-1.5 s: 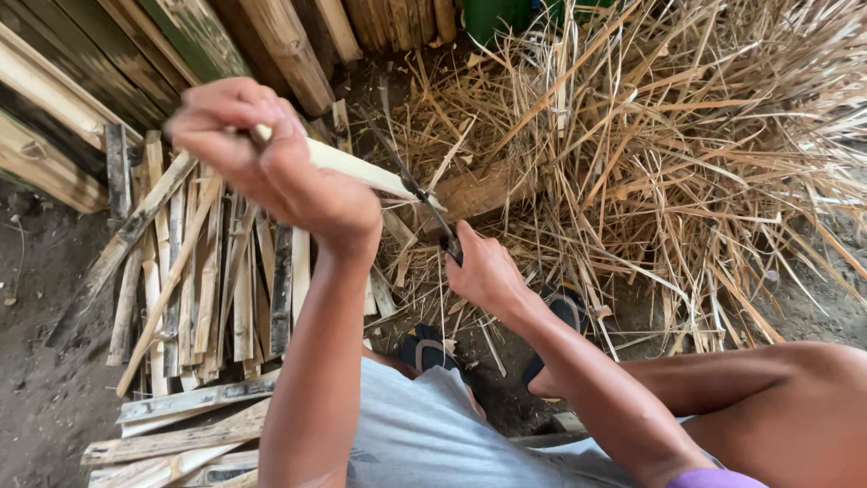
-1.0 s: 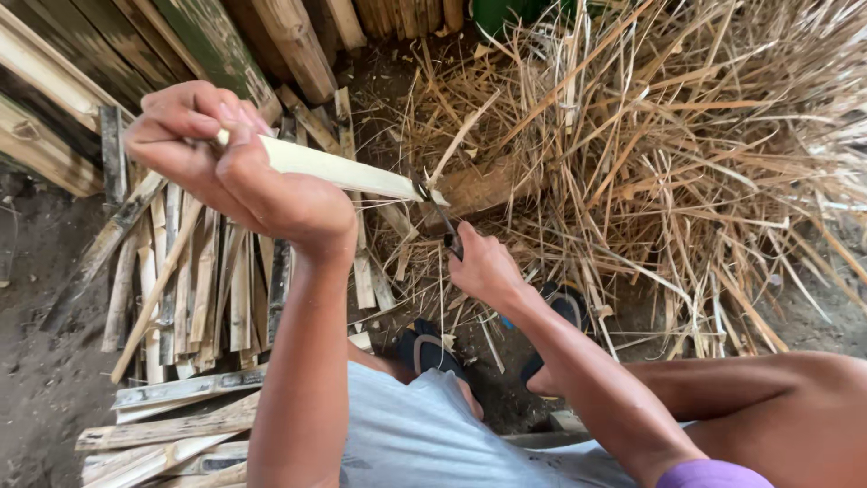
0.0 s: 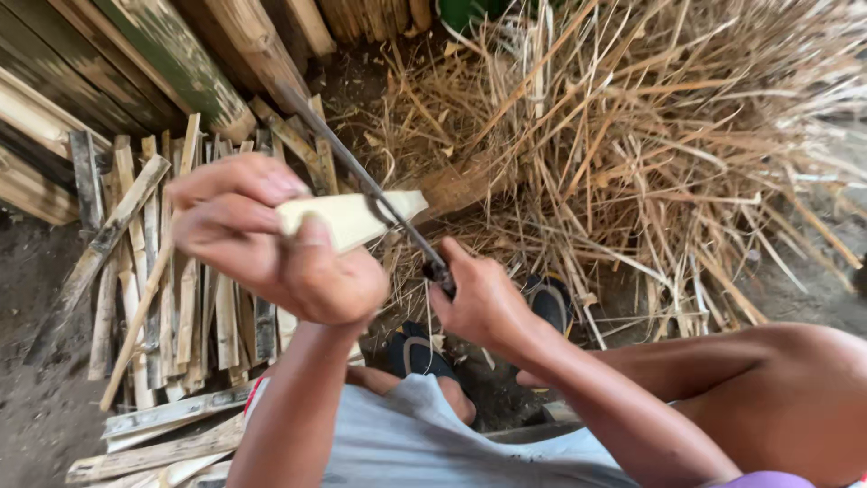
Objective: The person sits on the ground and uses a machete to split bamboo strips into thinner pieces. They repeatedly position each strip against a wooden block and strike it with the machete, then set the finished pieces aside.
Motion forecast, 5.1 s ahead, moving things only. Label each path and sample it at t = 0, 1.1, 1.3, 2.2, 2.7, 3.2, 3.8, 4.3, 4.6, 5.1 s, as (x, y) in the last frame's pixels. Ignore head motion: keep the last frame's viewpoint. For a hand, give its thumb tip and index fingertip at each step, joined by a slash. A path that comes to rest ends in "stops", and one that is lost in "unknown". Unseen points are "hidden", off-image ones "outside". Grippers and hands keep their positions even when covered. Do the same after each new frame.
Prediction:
machete with dark blade and blue handle end: (379, 199) (376, 201) (389, 195) (448, 232) (485, 221) (478, 232) (388, 186) (390, 192) (449, 224) (464, 230)
smooth pale bamboo strip: (352, 217) (313, 206) (303, 195) (273, 187) (291, 167) (300, 163) (313, 178) (287, 177) (286, 182) (284, 187)
left hand: (299, 211)/(262, 218) (227, 197)/(185, 197) (210, 187)/(160, 186) (114, 151)/(119, 138) (103, 142)/(221, 117) (142, 109)/(222, 104) (171, 140)/(241, 146) (99, 149)/(182, 157) (102, 151)/(178, 158) (152, 100)/(185, 128)
right hand: (426, 282)/(439, 258) (416, 268)/(427, 241) (416, 256)/(427, 225) (458, 259)/(466, 240) (487, 252)/(499, 244) (479, 271)/(494, 260) (419, 266)/(430, 244) (426, 264)/(434, 246) (448, 247)/(465, 214) (468, 252)/(476, 244)

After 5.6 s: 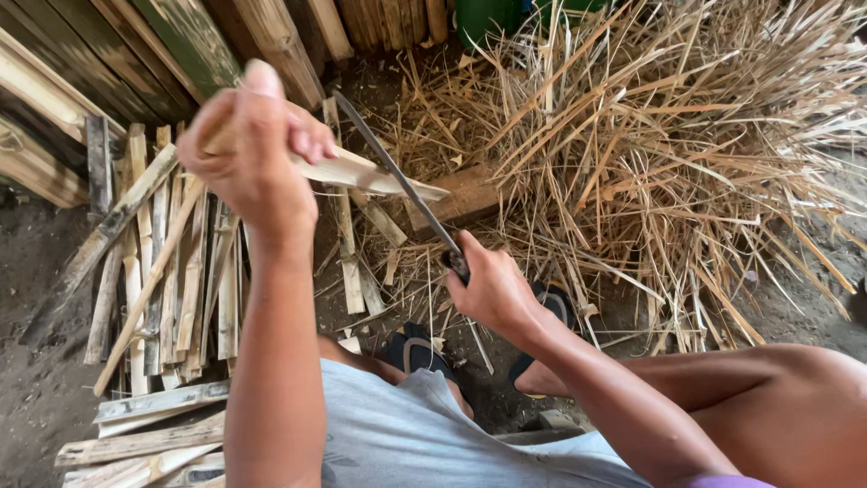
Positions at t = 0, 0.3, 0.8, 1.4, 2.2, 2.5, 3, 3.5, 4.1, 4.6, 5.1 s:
machete with dark blade and blue handle end: (409, 192) (429, 199) (425, 191) (481, 241) (419, 180) (420, 172) (424, 178) (454, 220) (434, 173) (430, 172) (436, 193)
smooth pale bamboo strip: (339, 168) (336, 169) (316, 159) (323, 149) (356, 131) (356, 127) (353, 131) (345, 127) (330, 78) (305, 58) (296, 57)
left hand: (262, 86)/(292, 126) (237, 93)/(270, 134) (191, 75)/(227, 116) (270, 91)/(256, 72) (337, 78)/(301, 84) (327, 61)/(289, 73) (319, 61)/(281, 71) (317, 54)/(281, 60) (350, 48)/(314, 57) (332, 35)/(254, 13) (318, 30)/(271, 25)
right hand: (452, 279)/(464, 253) (460, 271)/(467, 247) (460, 257)/(467, 232) (491, 273)/(500, 272) (460, 264)/(472, 249) (456, 250)/(469, 221) (462, 247)/(471, 233) (471, 260)/(477, 252) (455, 255)/(463, 248) (449, 250)/(459, 241) (453, 247)/(461, 238)

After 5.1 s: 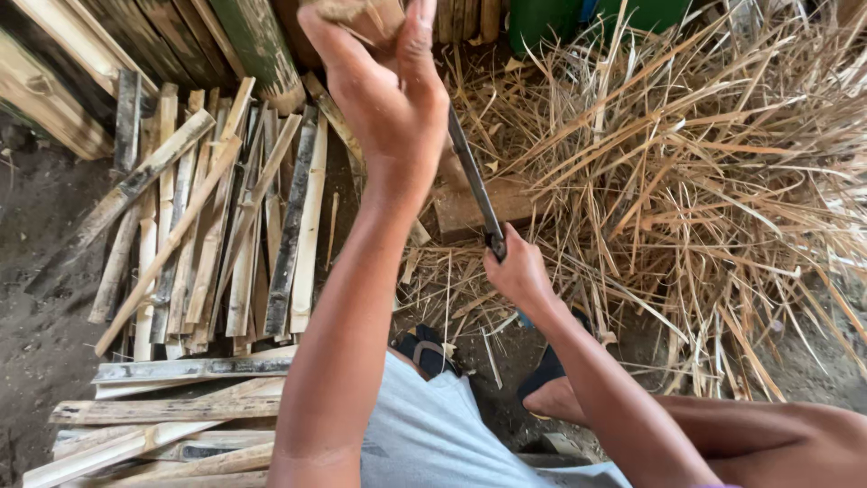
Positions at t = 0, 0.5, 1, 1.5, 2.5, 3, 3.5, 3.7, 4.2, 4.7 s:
machete with dark blade and blue handle end: (478, 192) (488, 228) (504, 242) (531, 259) (445, 197) (491, 239) (445, 186) (430, 192) (484, 219) (499, 233)
smooth pale bamboo strip: (382, 34) (400, 99) (418, 105) (430, 108) (372, 140) (363, 140) (363, 130) (370, 144) (373, 132) (385, 134)
left hand: (412, 7)/outside outside (290, 52)/(331, 71) (453, 121)/(451, 99) (337, 82)/(337, 89) (334, 76)/(343, 93) (328, 78)/(342, 116) (338, 90)/(343, 111) (345, 81)/(356, 115) (342, 77)/(362, 112)
right hand: (488, 250)/(497, 241) (492, 266)/(502, 247) (508, 273)/(512, 269) (525, 299)/(535, 297) (476, 268)/(485, 260) (489, 265)/(506, 238) (465, 260)/(482, 234) (469, 260)/(481, 237) (483, 259)/(498, 239) (496, 260)/(508, 243)

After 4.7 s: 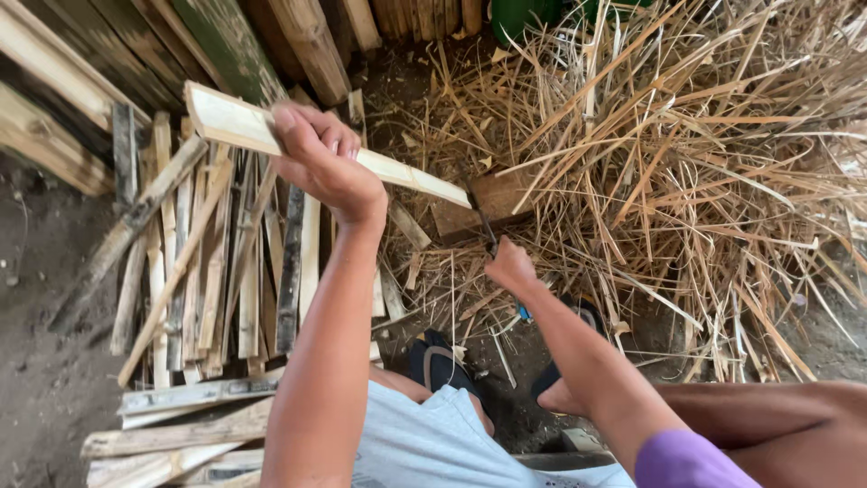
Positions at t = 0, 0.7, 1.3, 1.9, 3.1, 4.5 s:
machete with dark blade and blue handle end: (488, 235) (457, 226) (452, 207) (498, 227) (477, 216) (483, 222)
smooth pale bamboo strip: (345, 157) (356, 171) (352, 153) (335, 154) (397, 101) (384, 105)
left hand: (293, 107)/(320, 137) (338, 108)/(368, 158) (339, 98)/(354, 146) (290, 100)/(308, 148) (400, 77)/(372, 75) (373, 63)/(331, 57)
right hand: (487, 262)/(498, 243) (477, 274)/(489, 252) (483, 278)/(495, 262) (512, 271)/(524, 240) (488, 264)/(506, 234) (492, 265)/(500, 261)

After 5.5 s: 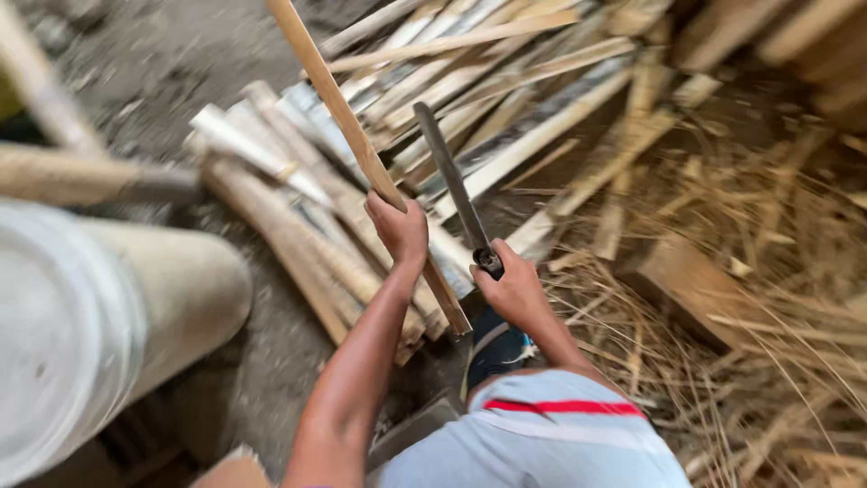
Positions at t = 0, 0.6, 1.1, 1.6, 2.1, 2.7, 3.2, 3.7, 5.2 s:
machete with dark blade and blue handle end: (458, 197) (469, 193) (605, 227) (742, 293) (814, 407) outside (775, 418) outside (737, 382)
smooth pale bamboo strip: (386, 187) (346, 209) stops
mottled bamboo strip with rough node: (630, 149) (630, 149) (626, 157) (689, 163) (766, 115) outside (823, 277) (812, 309) (781, 237)
left hand: (406, 196)/(377, 184) (404, 197)/(372, 183) (550, 234)/(547, 225) (660, 262)/(654, 270) outside outside outside outside outside
right hand: (476, 269)/(489, 261) (464, 236)/(474, 238) (580, 257)/(587, 260) (681, 320)/(691, 326) (744, 439)/(754, 444) (865, 479)/outside (723, 449)/(742, 449) outside (700, 409)/(725, 409)

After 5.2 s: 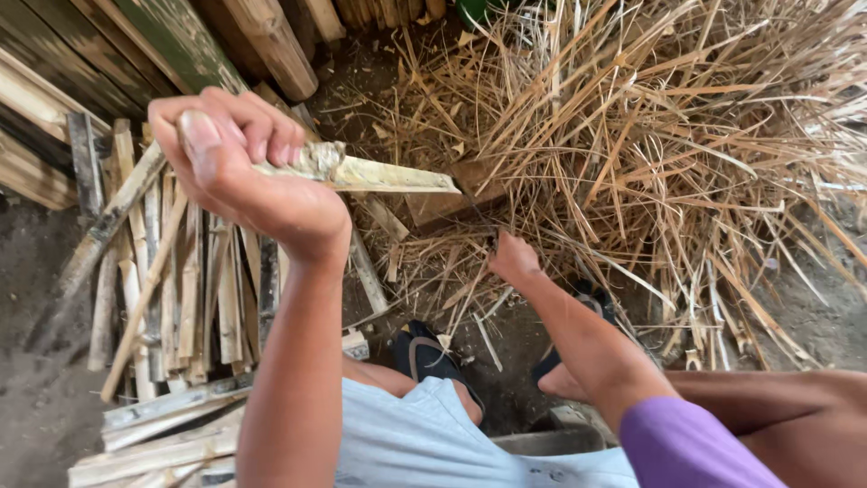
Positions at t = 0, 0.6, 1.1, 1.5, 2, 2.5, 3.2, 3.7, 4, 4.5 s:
machete with dark blade and blue handle end: (482, 221) (458, 211) (392, 192) (442, 200) (476, 207) (493, 221) (426, 194) (413, 186) (413, 206) (450, 213)
mottled bamboo strip with rough node: (332, 168) (382, 199) (369, 196) (338, 167) (325, 165) (300, 156) (373, 195) (350, 180) (346, 190) (319, 182)
left hand: (222, 140)/(243, 147) (317, 174)/(322, 184) (276, 161)/(280, 163) (223, 147)/(242, 156) (204, 140)/(220, 147) (96, 133)/(195, 110) (281, 123)/(341, 167) (229, 120)/(296, 168) (214, 121)/(285, 157) (154, 123)/(237, 160)
right hand: (490, 258)/(502, 238) (473, 265)/(481, 248) (453, 267)/(458, 242) (472, 240)/(474, 217) (485, 248)/(492, 219) (493, 251)/(499, 241) (476, 291)/(487, 272) (472, 281)/(487, 241) (478, 285)/(484, 264) (492, 260)/(489, 245)

